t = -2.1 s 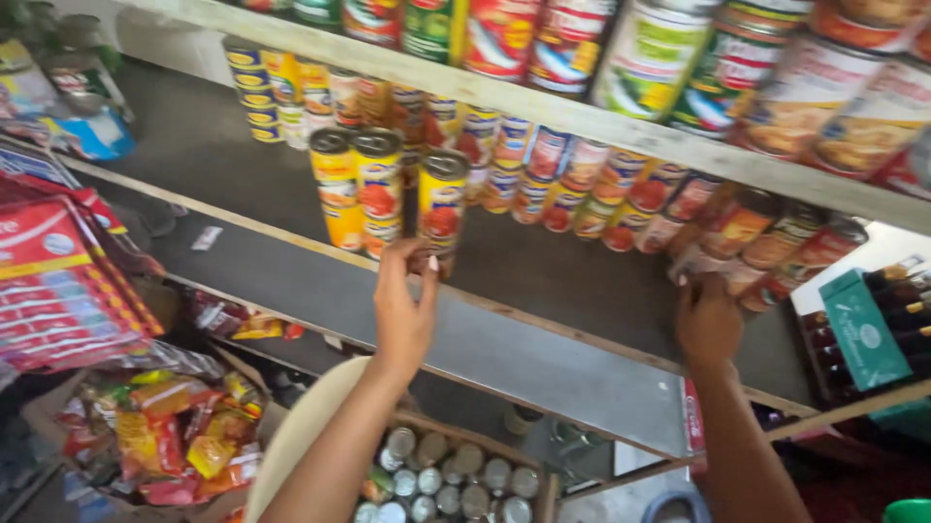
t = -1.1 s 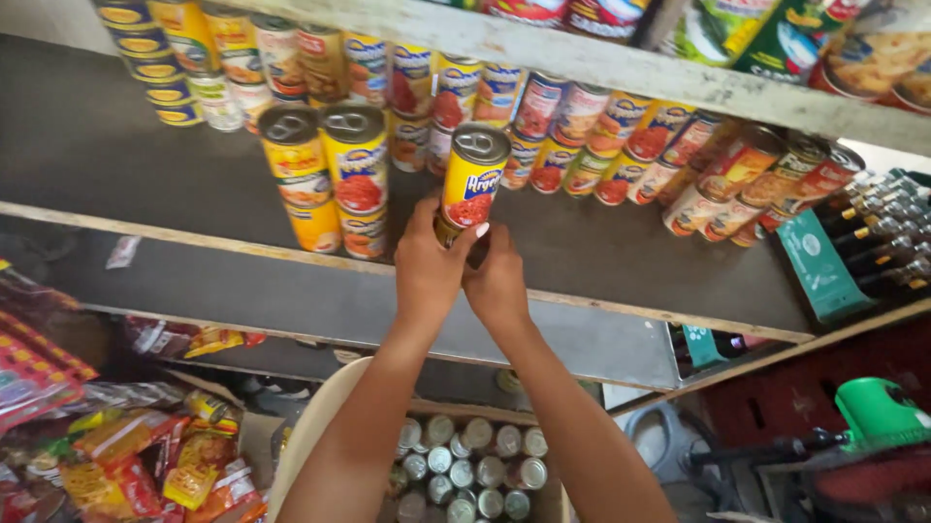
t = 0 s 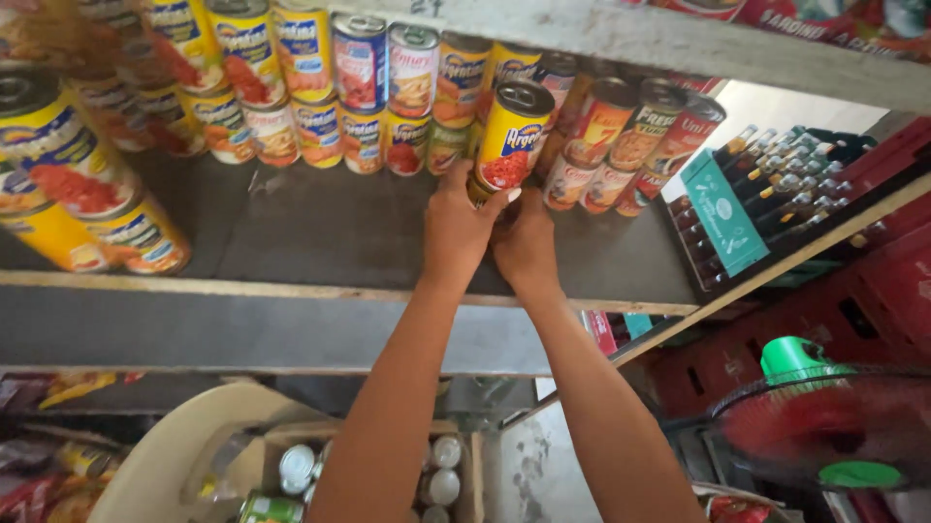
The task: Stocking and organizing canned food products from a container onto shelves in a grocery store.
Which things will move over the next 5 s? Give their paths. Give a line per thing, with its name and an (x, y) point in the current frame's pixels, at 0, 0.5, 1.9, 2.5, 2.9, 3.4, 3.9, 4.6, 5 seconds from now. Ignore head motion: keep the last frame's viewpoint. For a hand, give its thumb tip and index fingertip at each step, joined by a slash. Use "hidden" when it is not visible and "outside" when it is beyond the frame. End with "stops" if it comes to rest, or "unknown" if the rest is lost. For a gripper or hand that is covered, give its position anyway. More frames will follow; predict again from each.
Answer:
stack of two yellow Argentina cans: (509, 145) (545, 135) (561, 151) stops
stack of two yellow Argentina cans: (83, 177) (83, 177) (83, 177) (83, 177) (110, 199) (238, 202) (408, 178) (516, 133) (524, 135)
left hand: (511, 189)/(474, 163) (547, 174)/(517, 146) (494, 197)/(465, 164) (22, 296)/outside (67, 299)/(25, 272) (240, 251)/(189, 202) (408, 228)/(380, 191) (511, 179)/(487, 150) (527, 165)/(496, 132)
right hand: (494, 214)/(514, 201) (518, 199)/(548, 187) (508, 196)/(553, 173) (225, 268)/(244, 204) (155, 267)/(182, 229) (263, 264)/(275, 226) (401, 249)/(422, 210) (491, 227)/(501, 218) (494, 224)/(507, 214)

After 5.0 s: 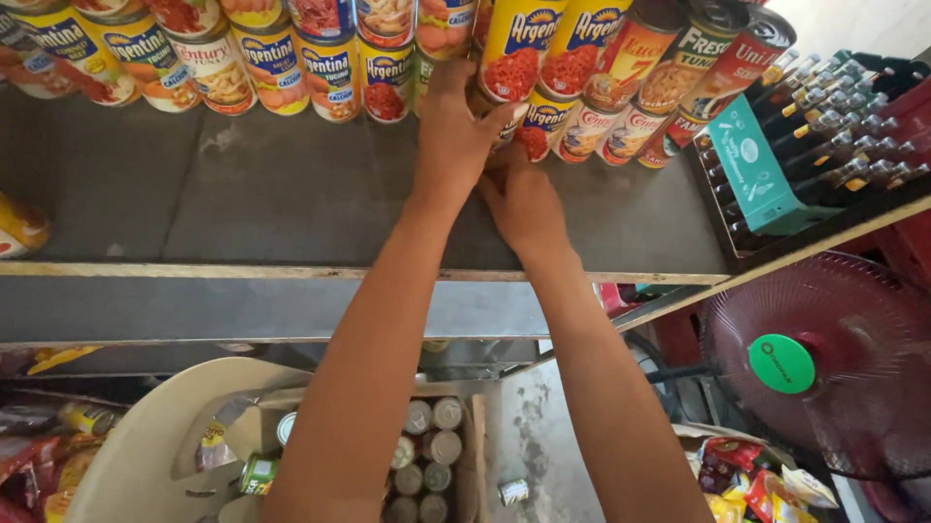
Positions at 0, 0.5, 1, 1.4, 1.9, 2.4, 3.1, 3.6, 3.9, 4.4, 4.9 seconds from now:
stack of two yellow Argentina cans: (514, 64) (507, 84) stops
stack of two yellow Wow Ulam cans: (17, 228) (17, 228) (17, 228) outside (165, 139) (424, 145) (453, 76) (452, 69) (420, 116) stops
left hand: (517, 103)/(479, 61) (417, 181)/(380, 125) outside outside (163, 198)/(103, 145) (416, 200)/(374, 151) (454, 119)/(418, 94) (456, 109)/(425, 82) (381, 172)/(328, 121) (242, 497)/(237, 466) (371, 499)/(372, 486)
right hand: (479, 177)/(494, 163) (500, 171)/(502, 166) (145, 237)/(158, 179) (18, 245)/(37, 195) (179, 230)/(197, 181) (400, 226)/(420, 189) (437, 167)/(448, 167) (440, 167)/(457, 158) (440, 163)/(457, 168) (442, 282)/(446, 277) (434, 502)/(435, 483)

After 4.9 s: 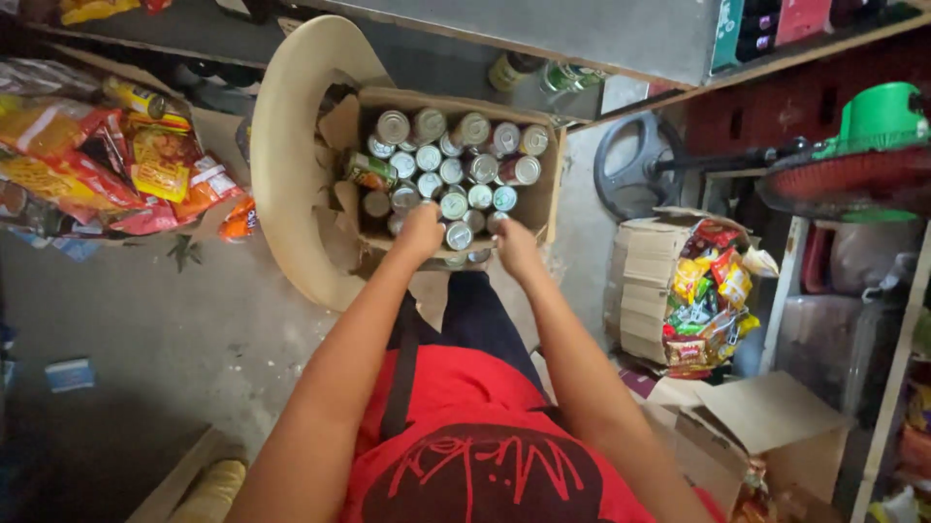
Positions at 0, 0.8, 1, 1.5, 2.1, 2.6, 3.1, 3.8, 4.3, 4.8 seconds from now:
red Family sardines can: hidden (448, 184) (498, 85) outside outside hidden hidden hidden outside outside
green Fresca tuna can: hidden hidden hidden hidden hidden hidden hidden (439, 275) (541, 148) outside
left hand: (439, 221)/(438, 210) (432, 194)/(426, 170) (473, 127)/(470, 54) outside outside (466, 249)/(475, 235) (438, 296)/(427, 290) (449, 289)/(431, 265) (567, 166)/(499, 133) outside
right hand: (497, 233)/(498, 217) (453, 201)/(458, 164) (499, 116)/(526, 51) outside outside (515, 234)/(516, 245) (462, 275)/(463, 268) (473, 290)/(456, 262) (508, 201)/(538, 115) outside

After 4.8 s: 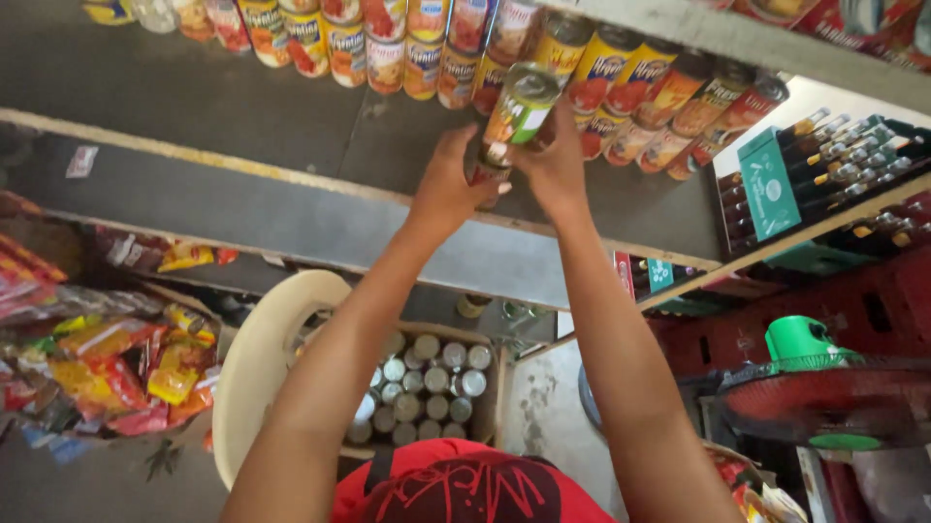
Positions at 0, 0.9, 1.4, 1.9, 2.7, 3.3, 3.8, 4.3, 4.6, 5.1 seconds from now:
red Family sardines can: (487, 177) (489, 182) (483, 180) (483, 180) (483, 180) (483, 180) (483, 180) (496, 176) (481, 174) (414, 168)
green Fresca tuna can: (519, 110) (516, 121) (509, 123) (509, 123) (509, 123) (509, 123) (509, 123) (517, 118) (498, 117) (418, 100)
dark red Young's Town can: hidden hidden hidden hidden hidden (446, 459) (551, 228) (549, 169) (534, 165) (487, 175)
left hand: (502, 186)/(473, 124) (505, 179)/(489, 142) (482, 190)/(451, 131) (448, 377)/(446, 372) outside/(438, 521) (436, 470)/(434, 465) (473, 222)/(456, 181) (516, 166)/(494, 131) (498, 166)/(480, 137) (431, 149)/(412, 123)
right hand: (496, 144)/(533, 87) (497, 162)/(531, 106) (526, 171)/(563, 120) (472, 390)/(468, 387) outside (445, 473)/(454, 442) (549, 247)/(578, 215) (544, 169)/(569, 141) (528, 171)/(555, 139) (486, 178)/(510, 151)

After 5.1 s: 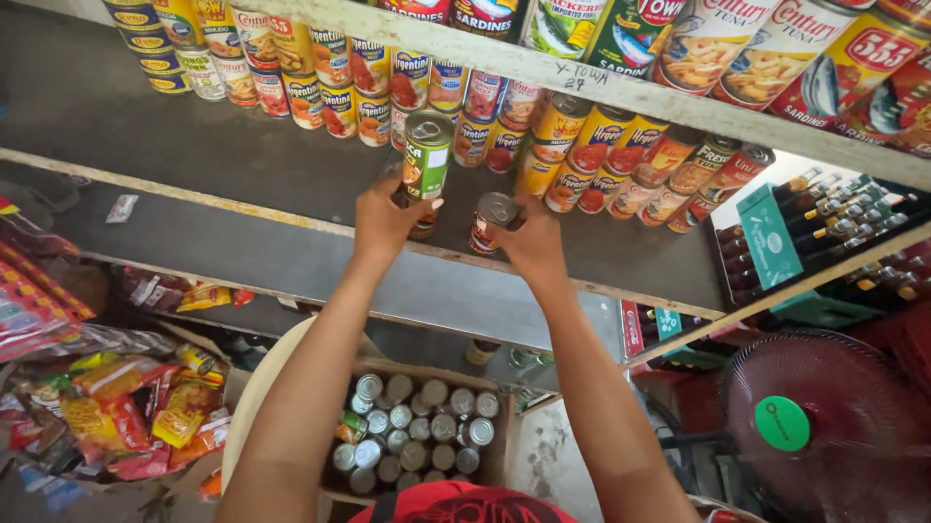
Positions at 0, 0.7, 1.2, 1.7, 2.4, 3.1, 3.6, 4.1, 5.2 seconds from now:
dark red Young's Town can: hidden hidden hidden hidden hidden hidden (437, 374) (521, 174) (506, 179)
left hand: (437, 200)/(420, 177) (424, 202)/(409, 171) (413, 199)/(404, 175) (406, 195)/(398, 174) (383, 310)/(372, 290) (425, 478)/(403, 453) (442, 373)/(421, 351) (507, 234)/(470, 186) (498, 227)/(481, 196)
right hand: (490, 226)/(514, 201) (497, 226)/(505, 182) (452, 234)/(463, 176) (442, 243)/(448, 170) (486, 312)/(482, 278) (450, 484)/(437, 459) (441, 409)/(442, 369) (497, 197)/(514, 170) (488, 207)/(513, 174)

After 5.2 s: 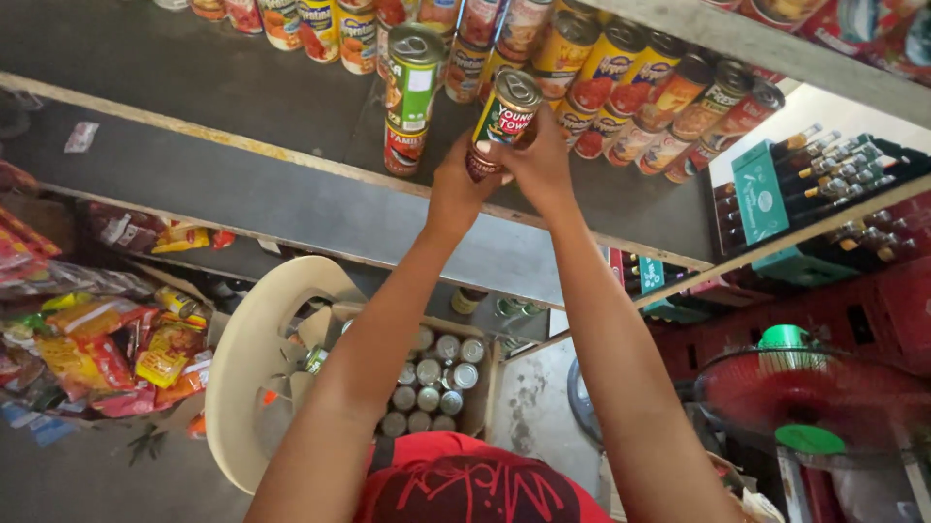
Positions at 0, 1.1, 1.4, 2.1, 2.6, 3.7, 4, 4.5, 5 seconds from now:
green Fresca tuna can: (413, 80) (413, 80) (413, 80) (413, 80) (412, 80) hidden hidden hidden (409, 115)
dark red Young's Town can: (483, 163) (513, 168) (514, 177) (452, 157) (444, 162) hidden hidden hidden (443, 154)
dark red Young's Town can: (508, 113) (541, 115) (544, 118) (469, 97) (458, 103) hidden hidden hidden (459, 118)
small can with silver pull-tab lid: hidden hidden hidden hidden hidden hidden hidden (370, 379) (472, 261)
left hand: (495, 170)/(478, 133) (558, 141)/(541, 92) (540, 151)/(529, 113) (386, 131)/(368, 96) (419, 137)/(398, 96) (351, 362)/(347, 349) (366, 423)/(346, 394) (375, 379)/(354, 356) (493, 264)/(448, 246)
right hand: (485, 146)/(516, 108) (492, 187)/(527, 154) (526, 164)/(541, 133) (459, 145)/(471, 116) (444, 155)/(463, 120) (435, 344)/(425, 330) (402, 408)/(398, 388) (389, 404)/(385, 365) (448, 303)/(471, 268)

